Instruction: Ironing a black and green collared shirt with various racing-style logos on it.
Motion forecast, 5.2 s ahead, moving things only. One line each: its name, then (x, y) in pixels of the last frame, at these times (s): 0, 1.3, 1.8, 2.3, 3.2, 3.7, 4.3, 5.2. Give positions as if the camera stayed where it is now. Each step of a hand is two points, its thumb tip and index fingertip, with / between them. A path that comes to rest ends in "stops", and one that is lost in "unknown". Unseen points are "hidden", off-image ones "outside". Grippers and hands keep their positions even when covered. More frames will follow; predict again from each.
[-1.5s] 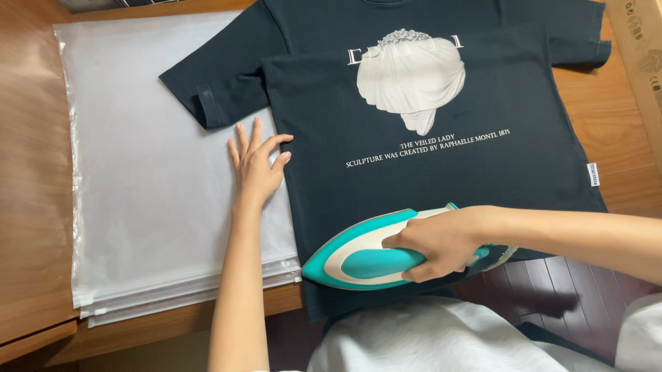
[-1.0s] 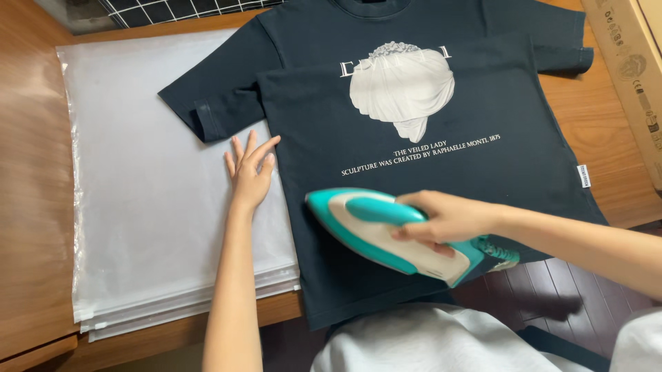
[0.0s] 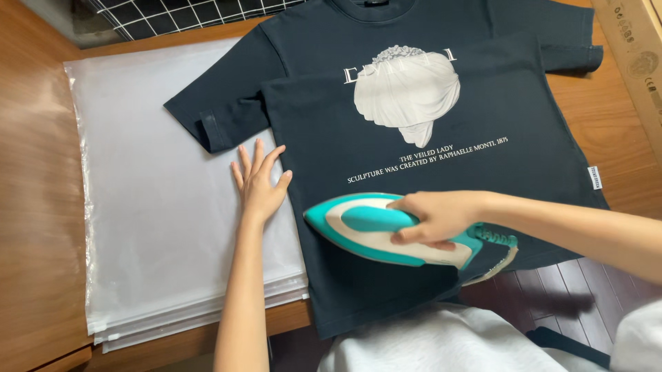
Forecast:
teal and white steam iron: (393, 229) (408, 211) (548, 194) (503, 210) (559, 152) (564, 212) (529, 121) (579, 217)
left hand: (290, 172)/(284, 148) (333, 164)/(319, 140) (338, 165)/(316, 143) (332, 162)/(312, 141) (334, 160)/(309, 143) (334, 153)/(308, 140) (465, 95)/(464, 89) (461, 118)/(458, 97)
right hand: (397, 242)/(405, 239) (399, 208)/(394, 208) (557, 170)/(551, 177) (507, 193)/(500, 197) (578, 114)/(565, 123) (573, 210)/(576, 213) (555, 115)/(546, 100) (608, 240)/(594, 223)

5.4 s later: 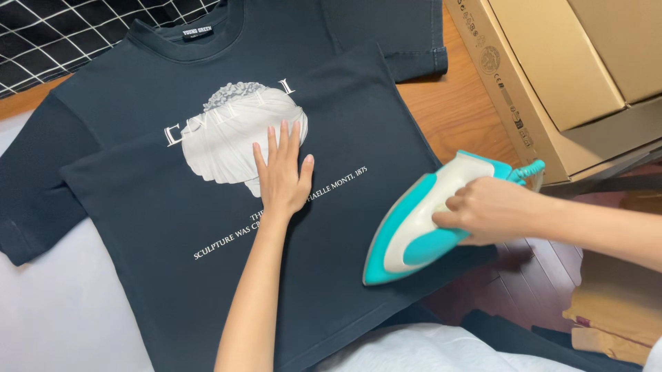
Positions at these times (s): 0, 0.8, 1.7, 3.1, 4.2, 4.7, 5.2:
teal and white steam iron: (434, 219) (438, 211) (420, 206) (323, 288) (270, 326) (273, 308) (220, 325)
left hand: (310, 154)/(298, 124) (315, 156)/(304, 130) (268, 190)/(271, 163) (219, 201)/(218, 175) (174, 211)/(171, 185) (151, 224)/(140, 199) (127, 233)/(127, 205)
right hand: (456, 236)/(445, 221) (464, 224)/(448, 210) (415, 190)/(431, 199) (351, 317)/(341, 291) (288, 358)/(285, 335) (262, 307)/(276, 302) (223, 349)/(237, 335)

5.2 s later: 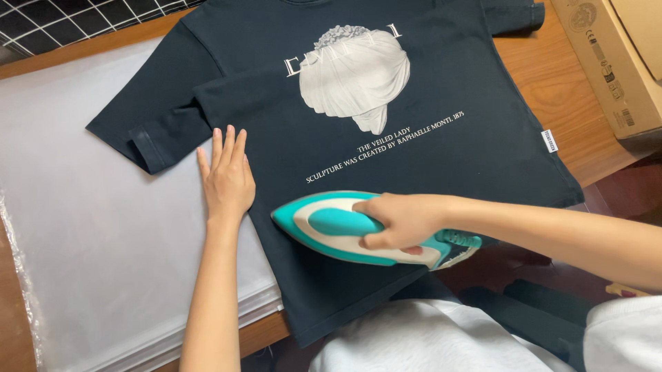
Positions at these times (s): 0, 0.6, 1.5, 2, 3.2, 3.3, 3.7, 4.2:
teal and white steam iron: (357, 227) (361, 248) (536, 194) (521, 204) (523, 143) (505, 160) (484, 222) (583, 193)
left hand: (243, 157)/(244, 131) (275, 211)/(259, 186) (327, 222)/(298, 199) (324, 217)/(296, 196) (314, 200)/(293, 178) stops
right hand: (366, 244)/(370, 239) (351, 263)/(355, 259) (539, 172)/(528, 175) (528, 189)/(520, 192) (536, 99)/(527, 106) (522, 115)/(515, 122) (473, 209)/(472, 214) (593, 170)/(571, 176)

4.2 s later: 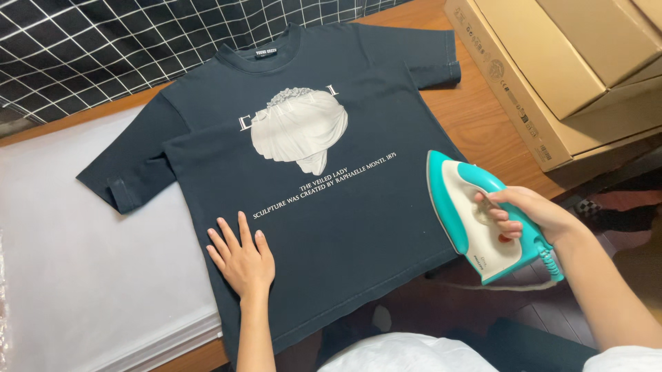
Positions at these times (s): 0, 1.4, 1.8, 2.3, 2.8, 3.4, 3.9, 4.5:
teal and white steam iron: (484, 219) (426, 163) (402, 222) (348, 254) (296, 215) (237, 214) (283, 273) (299, 280)
left hand: (257, 233)/(239, 214) (255, 218)/(241, 198) (253, 219)/(241, 201) (233, 212)/(229, 197) (171, 212)/(171, 198) (175, 215)/(187, 202) (196, 222)/(189, 205) (211, 227)/(196, 204)
right hand: (487, 198)/(474, 204) (429, 127)/(423, 135) (403, 209)/(402, 215) (354, 261)/(355, 264) (286, 198)/(292, 202) (230, 212)/(234, 213) (299, 296)/(303, 295) (314, 300)/(318, 297)

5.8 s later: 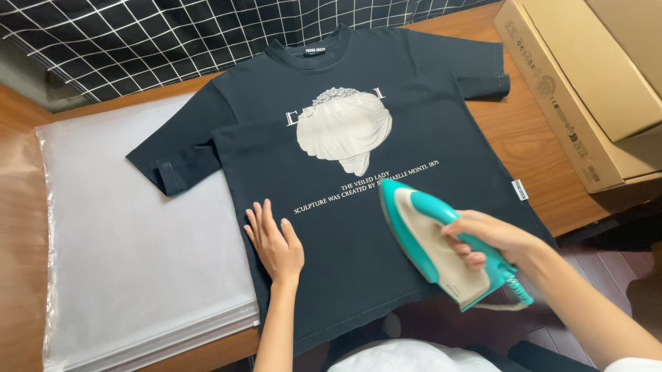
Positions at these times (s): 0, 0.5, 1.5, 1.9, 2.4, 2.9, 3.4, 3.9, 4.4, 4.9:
teal and white steam iron: (443, 243) (300, 215) (470, 161) (464, 160) (537, 169) (597, 138) (605, 139) (610, 168) (579, 176) (579, 176)
left hand: (284, 223)/(266, 202) (266, 235)/(226, 212) (295, 213)/(266, 196) unknown
right hand: (445, 233)/(441, 239) (275, 203)/(283, 208) (471, 126)/(465, 135) (472, 120)/(473, 128) (547, 164)/(545, 169) (613, 152)/(615, 174) (613, 163)/(605, 172) (607, 183)/(649, 183) (466, 171)/(468, 161) (415, 160)/(419, 136)

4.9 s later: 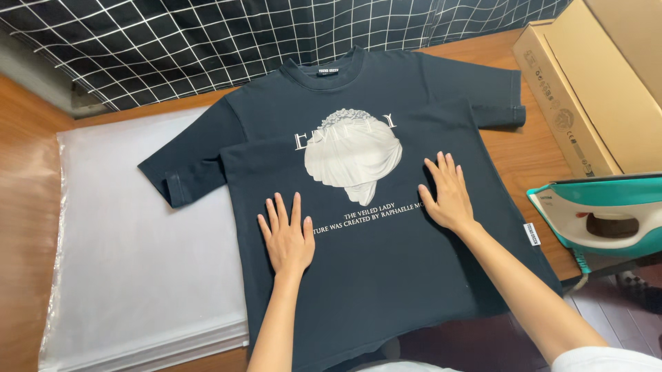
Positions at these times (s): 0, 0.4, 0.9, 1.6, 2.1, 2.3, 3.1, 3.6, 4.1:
dark T-shirt with veiled lady print: (362, 194) (364, 196) (365, 207) (367, 203) (372, 200) stops
left hand: (308, 219)/(297, 196) (314, 243)/(303, 219) (317, 288)/(307, 263) (339, 246)/(331, 221) (307, 229)/(278, 207) (339, 212)/(334, 187) (341, 182)/(336, 160) (288, 168)/(273, 149) (347, 158)/(340, 134)
right hand: (421, 186)/(426, 161) (429, 210)/(435, 183) (442, 252)/(446, 222) (387, 220)/(379, 199) (427, 197)/(436, 176) (344, 211)/(336, 189) (344, 184)/(335, 163) (422, 142)/(426, 123) (351, 155)/(344, 136)

